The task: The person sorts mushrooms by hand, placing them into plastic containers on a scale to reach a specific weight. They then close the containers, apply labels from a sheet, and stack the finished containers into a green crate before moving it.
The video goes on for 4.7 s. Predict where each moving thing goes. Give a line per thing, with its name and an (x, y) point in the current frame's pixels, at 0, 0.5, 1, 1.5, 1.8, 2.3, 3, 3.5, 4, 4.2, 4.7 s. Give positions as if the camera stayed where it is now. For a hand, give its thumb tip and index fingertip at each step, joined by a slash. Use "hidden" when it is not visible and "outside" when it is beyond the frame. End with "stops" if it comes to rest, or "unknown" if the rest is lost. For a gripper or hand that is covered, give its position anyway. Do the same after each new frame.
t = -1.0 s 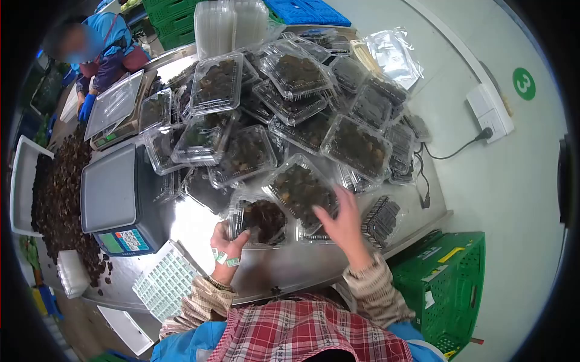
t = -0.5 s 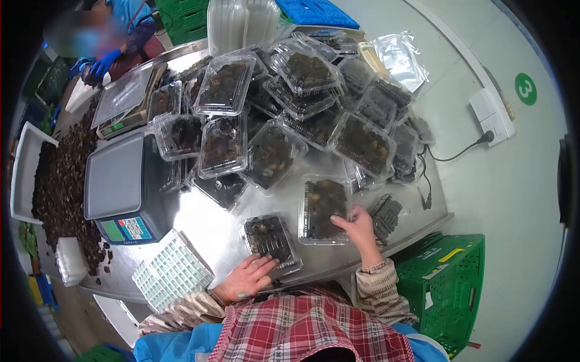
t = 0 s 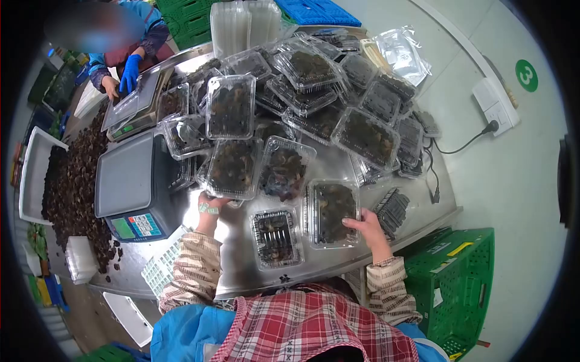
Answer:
clear plastic mushroom container: (275, 238) (280, 239) (274, 246) (269, 255) (269, 255) (265, 260) (310, 232) (462, 296) (448, 266) stops
clear plastic mushroom container: (333, 214) (332, 205) (325, 214) (321, 223) (323, 223) (319, 235) (421, 275) (476, 328) (457, 343) (452, 332) (450, 338)
clear plastic mushroom container: (233, 167) (234, 178) (234, 178) (228, 188) (216, 223) (247, 259) (303, 234) (462, 292) (452, 307) (452, 299) (447, 285)
clear plastic mushroom container: (324, 218) (324, 218) (324, 218) (324, 218) (324, 218) (304, 243) (417, 285) (477, 329) (487, 330) (487, 330) (481, 326)
left hand: (228, 197)/(220, 191) (275, 231)/(257, 227) (268, 277)/(273, 270) (226, 195)/(216, 191) (208, 235)/(206, 224) (240, 267)/(244, 252) (280, 251)/(294, 221) (471, 292)/(467, 293) (451, 281)/(463, 264) (432, 317)/(449, 309) (429, 291)/(438, 281)
right hand: (344, 222)/(348, 216) (334, 212)/(355, 194) (332, 225)/(337, 196) (330, 229)/(338, 210) (334, 226)/(340, 206) (335, 233)/(328, 212) (423, 286)/(427, 249) (471, 334)/(474, 326) (460, 347)/(458, 343) (452, 340)/(449, 337) (436, 318)/(453, 312)

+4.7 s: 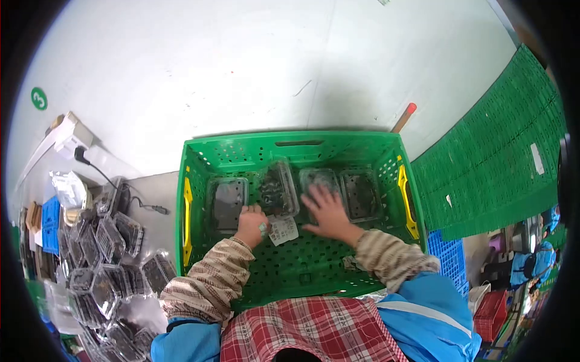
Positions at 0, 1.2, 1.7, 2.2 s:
clear plastic mushroom container: (106, 291) (115, 284) (113, 288) (122, 312)
clear plastic mushroom container: (159, 273) (157, 285) (130, 333) (130, 333)
left hand: (269, 228)/(260, 211) (107, 293)/(115, 309) (102, 298)/(109, 302) (111, 318)/(113, 311)
right hand: (310, 223)/(313, 193) (153, 273)/(158, 249) (144, 300)/(148, 296) (125, 291)/(136, 285)

